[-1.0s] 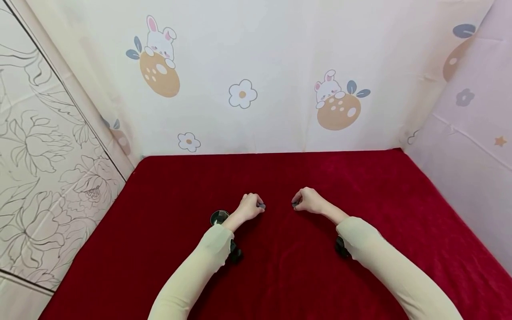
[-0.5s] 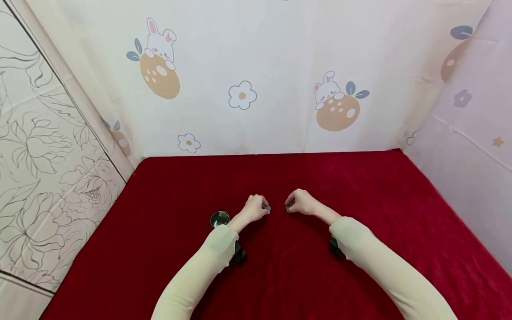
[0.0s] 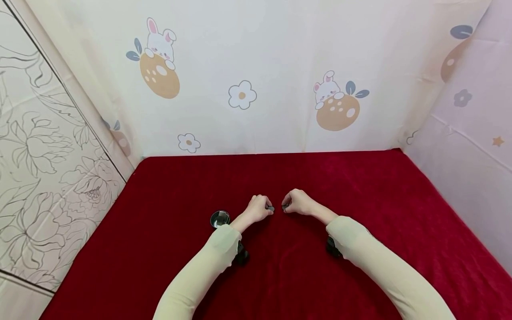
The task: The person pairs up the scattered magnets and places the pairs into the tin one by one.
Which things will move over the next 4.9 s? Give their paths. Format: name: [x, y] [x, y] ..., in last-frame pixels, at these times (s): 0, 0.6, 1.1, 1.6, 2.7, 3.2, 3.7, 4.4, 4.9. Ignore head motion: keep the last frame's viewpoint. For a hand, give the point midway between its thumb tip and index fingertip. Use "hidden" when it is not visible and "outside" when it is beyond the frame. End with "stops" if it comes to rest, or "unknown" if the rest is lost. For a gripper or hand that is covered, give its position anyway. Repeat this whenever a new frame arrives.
small dark gray magnet: [271, 209] [273, 209] [274, 210] [274, 210] [273, 212] [273, 211] [270, 209] [250, 213] [236, 215]
small dark gray magnet: [284, 207] [278, 208] [278, 208] [277, 209] [275, 210] [275, 210] [272, 208] [253, 211] [238, 213]
left hand: [280, 210] [283, 211] [282, 210] [272, 208] [230, 214] [225, 217] stops
right hand: [292, 209] [286, 210] [285, 211] [283, 211] [281, 213] [281, 213] [277, 211] [258, 215] [243, 218]

